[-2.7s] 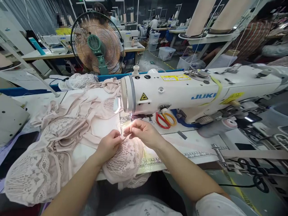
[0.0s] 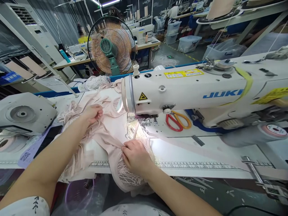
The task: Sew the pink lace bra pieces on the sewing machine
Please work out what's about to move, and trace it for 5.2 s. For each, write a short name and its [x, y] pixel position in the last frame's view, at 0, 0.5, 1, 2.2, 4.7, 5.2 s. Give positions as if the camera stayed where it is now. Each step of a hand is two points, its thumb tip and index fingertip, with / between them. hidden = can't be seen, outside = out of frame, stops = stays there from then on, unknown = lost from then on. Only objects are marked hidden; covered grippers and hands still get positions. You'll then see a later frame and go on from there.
pink lace bra piece: [126, 163] [126, 163] [125, 163] [155, 186] hidden hidden
pink elastic strip: [194, 150] [194, 150] [194, 150] [194, 150] [151, 136] [153, 135]
left hand: [103, 107]/[101, 109] [75, 85]/[77, 84] unknown
right hand: [124, 153]/[121, 151] [124, 152]/[121, 152] [132, 156]/[125, 152] [170, 187]/[166, 186] [153, 139]/[152, 135] [158, 138]/[159, 143]

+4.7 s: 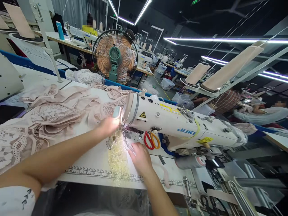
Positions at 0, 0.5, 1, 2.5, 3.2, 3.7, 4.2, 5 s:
round sewing machine end cover: [129, 108] [129, 108] [129, 108] [129, 108] [129, 108] [137, 89] [129, 82] [135, 81]
pink elastic strip: [130, 148] [132, 147] [143, 157] [134, 155] stops
left hand: [116, 128]/[114, 126] [116, 122]/[117, 120] [118, 125]/[120, 125] [125, 135]/[121, 130] [117, 132]/[115, 131] [112, 135]/[112, 131] [113, 137]/[113, 134] [113, 138]/[112, 135]
right hand: [132, 151]/[131, 147] [136, 151]/[135, 156] [150, 162]/[149, 167] [137, 169]/[137, 166] [122, 132]/[120, 123] [133, 75]/[134, 70] [122, 99]/[123, 104] [129, 98]/[129, 104]

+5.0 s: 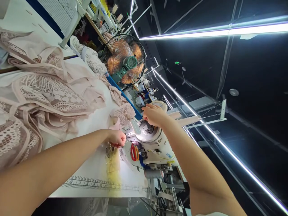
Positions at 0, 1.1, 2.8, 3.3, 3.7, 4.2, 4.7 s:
round sewing machine end cover: [158, 107] [158, 108] [156, 109] [157, 116] [148, 126] stops
left hand: [121, 148]/[121, 143] [121, 148]/[120, 145] [122, 148]/[121, 144] [123, 148]/[121, 145] [137, 161]/[132, 155] [212, 166]/[187, 159] [182, 134]/[168, 130]
right hand: [150, 118]/[145, 122] [144, 119]/[142, 122] [163, 156]/[155, 150] [164, 113]/[160, 113] [158, 146]/[152, 142] [169, 139]/[162, 142] [173, 136]/[166, 138]

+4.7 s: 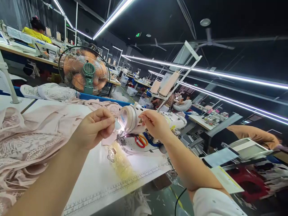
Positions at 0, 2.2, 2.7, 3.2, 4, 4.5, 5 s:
pink lace bra piece: [113, 112] [109, 124] [107, 124] [109, 125] [109, 124] [108, 132] [108, 132]
left hand: [118, 121]/[110, 123] [106, 143]/[104, 143] [97, 128]/[91, 130] [109, 138]/[106, 139] [120, 134]/[120, 136] [115, 154]/[113, 152] [126, 165]/[126, 168]
right hand: [143, 116]/[140, 121] [120, 145]/[123, 148] [106, 147]/[103, 135] [115, 150]/[112, 145] [119, 157]/[114, 152] [120, 155]/[115, 153] [126, 145]/[127, 149]

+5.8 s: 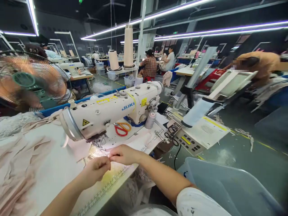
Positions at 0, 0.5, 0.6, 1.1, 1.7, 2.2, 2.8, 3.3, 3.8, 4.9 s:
red and yellow scissors: [122, 128] [120, 131] [119, 131] [133, 186] [127, 167] [119, 130] [122, 131] stops
left hand: [108, 167]/[105, 171] [102, 157]/[100, 159] [103, 156]/[100, 159] [105, 152]/[101, 157] [105, 155]/[102, 159] [105, 153]/[104, 158] [100, 151]/[103, 151] [91, 152]/[90, 155] [88, 149]/[93, 151] [89, 149]/[96, 146]
right hand: [111, 160]/[112, 163] [118, 131]/[121, 130] [117, 132]/[121, 130] [131, 178]/[126, 191] [117, 160]/[122, 168] [117, 129]/[119, 127] [97, 155]/[100, 155] [102, 154]/[104, 157] [99, 148]/[101, 153] [99, 146]/[101, 148]

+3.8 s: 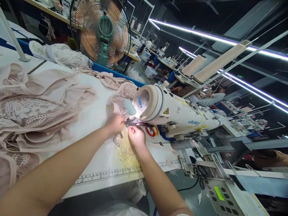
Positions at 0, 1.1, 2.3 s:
right hand: [131, 129]/[130, 133] [131, 126]/[129, 129] [131, 125]/[129, 128]

